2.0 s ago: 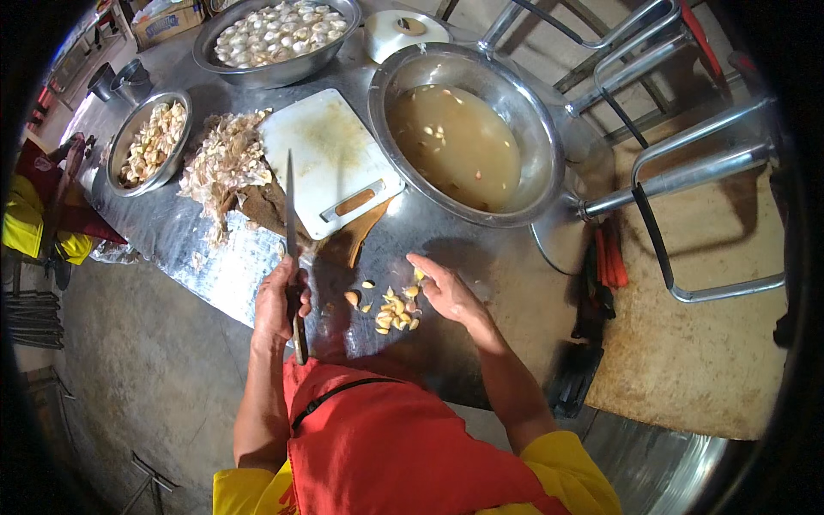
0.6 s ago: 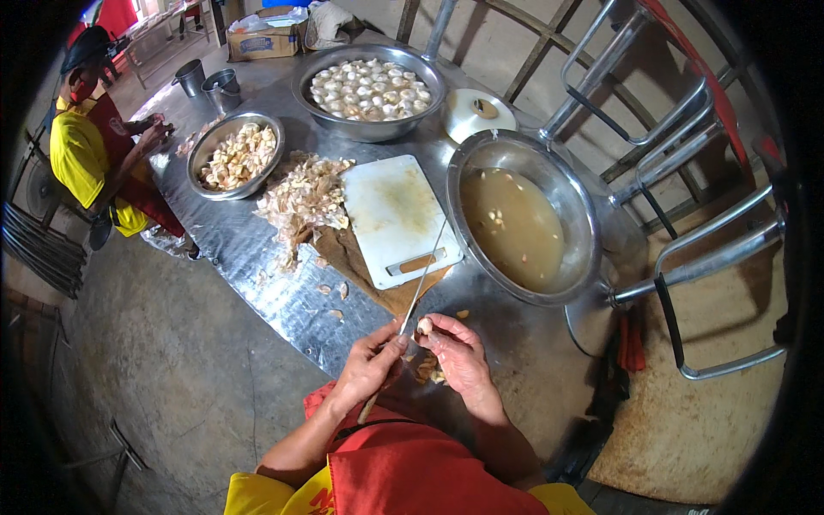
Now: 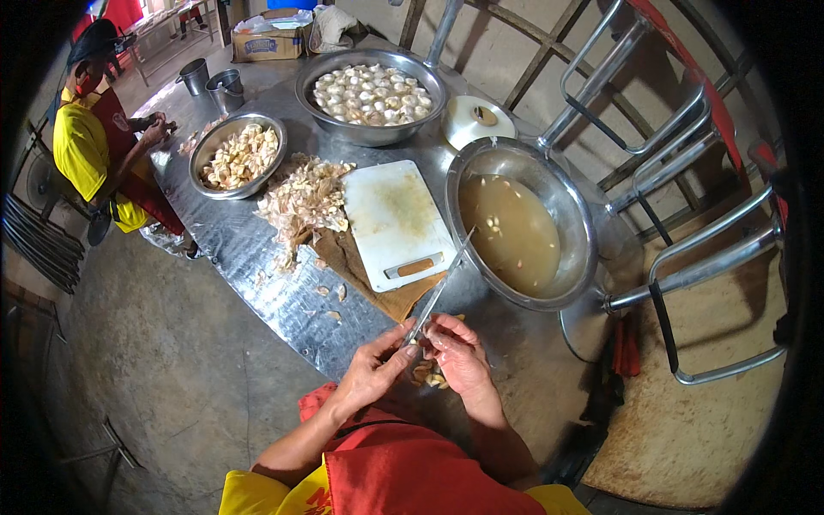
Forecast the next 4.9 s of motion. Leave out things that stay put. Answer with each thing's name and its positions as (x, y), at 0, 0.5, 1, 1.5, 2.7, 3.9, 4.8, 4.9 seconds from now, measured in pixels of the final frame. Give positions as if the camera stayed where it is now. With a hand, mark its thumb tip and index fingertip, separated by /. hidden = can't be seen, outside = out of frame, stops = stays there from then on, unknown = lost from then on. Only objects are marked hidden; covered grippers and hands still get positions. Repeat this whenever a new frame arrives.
long kitchen knife with dark wooden handle: (424, 319) (450, 328) (428, 332) (427, 329) (324, 304) (347, 305) (448, 353) (448, 351)
left hand: (415, 352)/(412, 325) (433, 368)/(423, 325) (423, 353)/(430, 332) (421, 354)/(423, 326) (329, 293)/(324, 273) (346, 318)/(342, 301) (431, 384)/(429, 350) (431, 383)/(431, 347)
right hand: (437, 337)/(435, 319) (437, 344)/(442, 329) (432, 346)/(444, 334) (444, 332)/(437, 325) (449, 366)/(447, 358) (453, 364)/(452, 353) (447, 359)/(434, 347) (444, 360)/(433, 347)

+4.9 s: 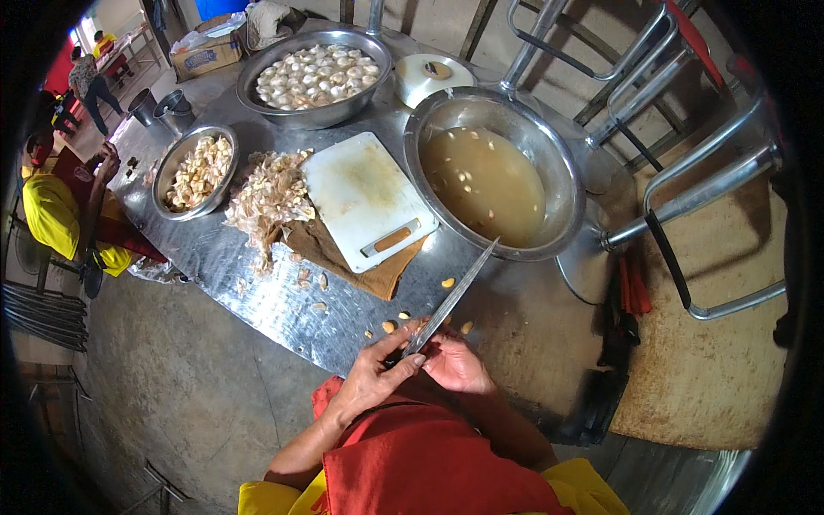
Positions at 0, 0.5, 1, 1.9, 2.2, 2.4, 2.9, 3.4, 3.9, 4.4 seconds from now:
long kitchen knife with dark wooden handle: (434, 323) (430, 324) (409, 316) (334, 296) (328, 292) (324, 293) (432, 329) (402, 318) (396, 320) (322, 301)
left hand: (422, 360)/(416, 322) (419, 361)/(413, 325) (405, 342)/(414, 318) (335, 313)/(340, 299) (333, 310)/(326, 293) (331, 312)/(319, 291) (422, 361)/(418, 327) (394, 342)/(408, 330) (392, 336)/(395, 317) (326, 314)/(320, 301)
right hand: (434, 333)/(420, 321) (427, 333)/(418, 323) (429, 326)/(428, 315) (458, 328)/(457, 321) (424, 349)/(424, 341) (425, 346)/(426, 338) (431, 335)/(427, 323) (420, 337)/(420, 317) (429, 325)/(425, 309) (422, 329)/(421, 316)

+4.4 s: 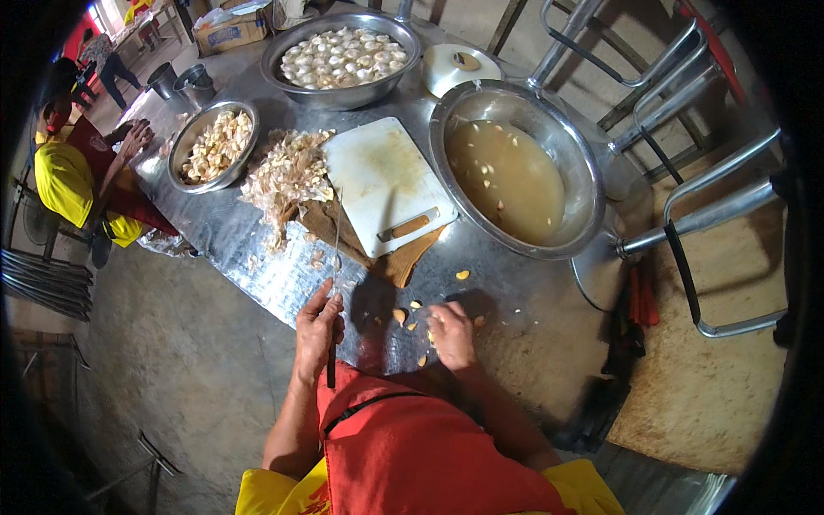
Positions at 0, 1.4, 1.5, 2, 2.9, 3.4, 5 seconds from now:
long kitchen knife with dark wooden handle: (335, 283) (371, 273) (362, 260) (335, 231) hidden hidden (328, 253)
left hand: (338, 297)/(332, 283) (367, 295)/(371, 285) (360, 286)/(361, 274) (320, 265)/(316, 253) (515, 161)/(520, 157) (472, 161)/(478, 155) (508, 203)/(510, 200)
right hand: (433, 319)/(433, 307) (441, 332)/(439, 312) (449, 326)/(449, 308) (550, 220)/(560, 205) (509, 186)/(525, 161) (474, 188)/(481, 163) (523, 205)/(506, 202)

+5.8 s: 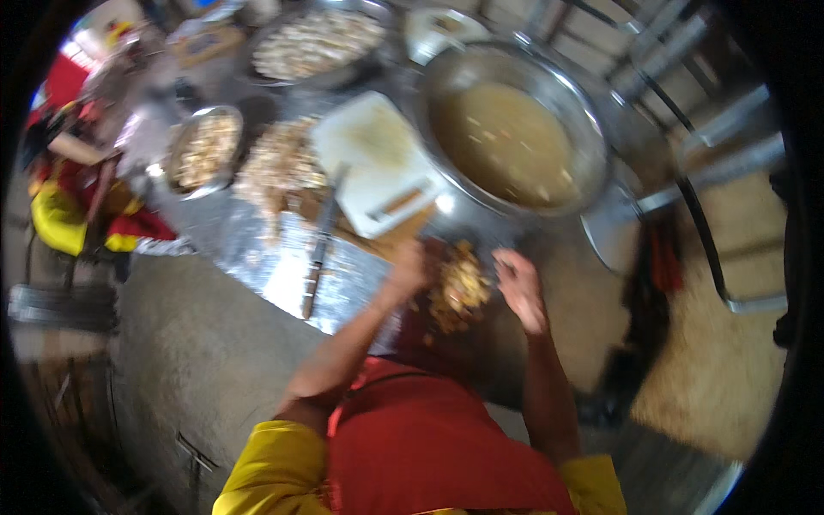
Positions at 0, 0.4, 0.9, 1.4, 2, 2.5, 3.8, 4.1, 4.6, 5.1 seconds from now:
handful of wet garlic cloves: hidden hidden hidden hidden hidden hidden hidden hidden (474, 185) (447, 177)
left hand: (438, 260)/(440, 254) (411, 264)/(418, 268) (457, 290)/(463, 279) (431, 266)/(435, 263) (425, 282)/(430, 271) (446, 282)/(448, 283) (465, 143)/(461, 136) (463, 176)/(457, 179) (479, 166)/(477, 173) (425, 160)/(435, 160)
right hand: (496, 264)/(495, 254) (482, 283)/(483, 265) (546, 268)/(496, 262) (498, 283)/(495, 264) (485, 283)/(483, 265) (455, 291)/(452, 279) (485, 203)/(486, 177) (469, 194)/(466, 188) (476, 165)/(462, 175) (451, 167)/(449, 180)

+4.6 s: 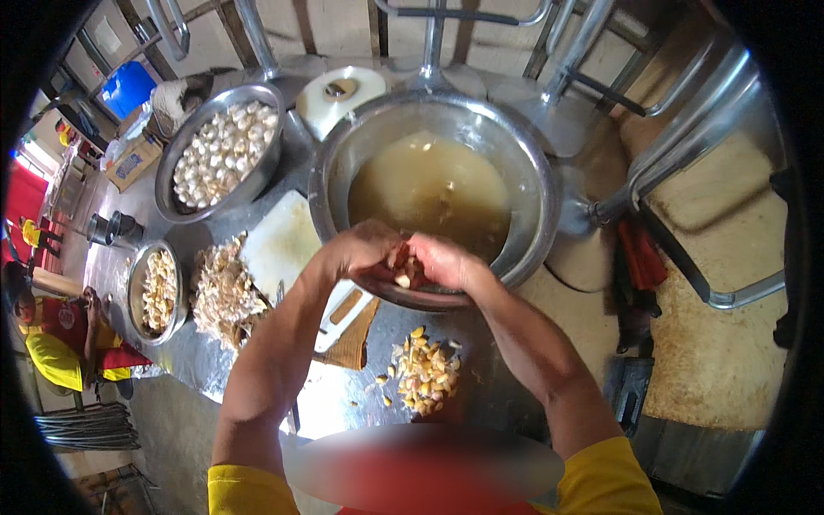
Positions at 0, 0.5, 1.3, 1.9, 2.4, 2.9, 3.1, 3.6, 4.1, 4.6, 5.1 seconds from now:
handful of wet garlic cloves: (404, 270) (371, 278) (410, 370) hidden hidden hidden hidden hidden hidden hidden hidden
handful of wet garlic cloves: hidden hidden hidden hidden hidden (410, 161) (417, 168) (478, 144) (469, 161) (479, 190) (494, 267)
left hand: (400, 253)/(402, 260) (340, 274)/(352, 268) (398, 377)/(398, 353) (305, 293)/(297, 268) (385, 203)/(363, 178) (409, 172)/(409, 163) (416, 160)/(414, 164) (403, 179)/(399, 179) (387, 228)/(384, 220) (422, 278)/(418, 274) (418, 283)/(432, 271)
right hand: (402, 244)/(392, 260) (372, 266)/(378, 273) (428, 371)/(423, 353) (489, 233)/(501, 199) (454, 179)/(458, 148) (410, 164)/(402, 154) (418, 143)/(403, 147) (480, 129)/(472, 133) (457, 143)/(457, 146) (470, 169)/(473, 167) (497, 242)/(497, 239)

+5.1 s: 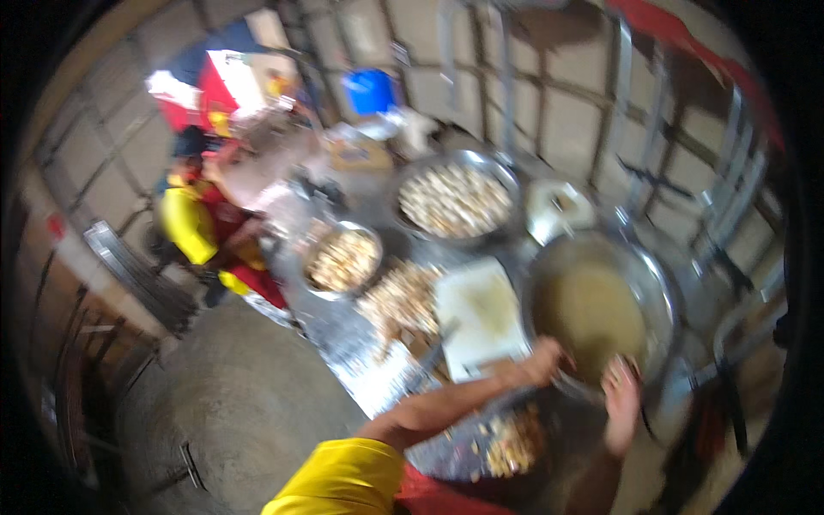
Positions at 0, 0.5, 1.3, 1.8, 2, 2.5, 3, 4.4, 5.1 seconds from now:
handful of wet garlic cloves: (615, 379) (533, 436) hidden hidden hidden hidden hidden hidden hidden
handful of wet garlic cloves: hidden hidden hidden hidden hidden hidden hidden (525, 418) (532, 436)
left hand: (556, 372)/(571, 367) (520, 416)/(527, 411) (434, 299)/(435, 298) (572, 315)/(563, 298) (579, 326)/(578, 313) (567, 374)/(568, 370) (571, 391)/(574, 385) (525, 403)/(530, 403) (480, 439)/(485, 429)
right hand: (623, 365)/(623, 363) (555, 430)/(557, 424) (614, 379)/(626, 358) (605, 340)/(611, 315) (606, 336)/(604, 322) (581, 372)/(579, 366) (577, 384)/(577, 383) (538, 422)/(538, 412) (551, 461)/(550, 457)

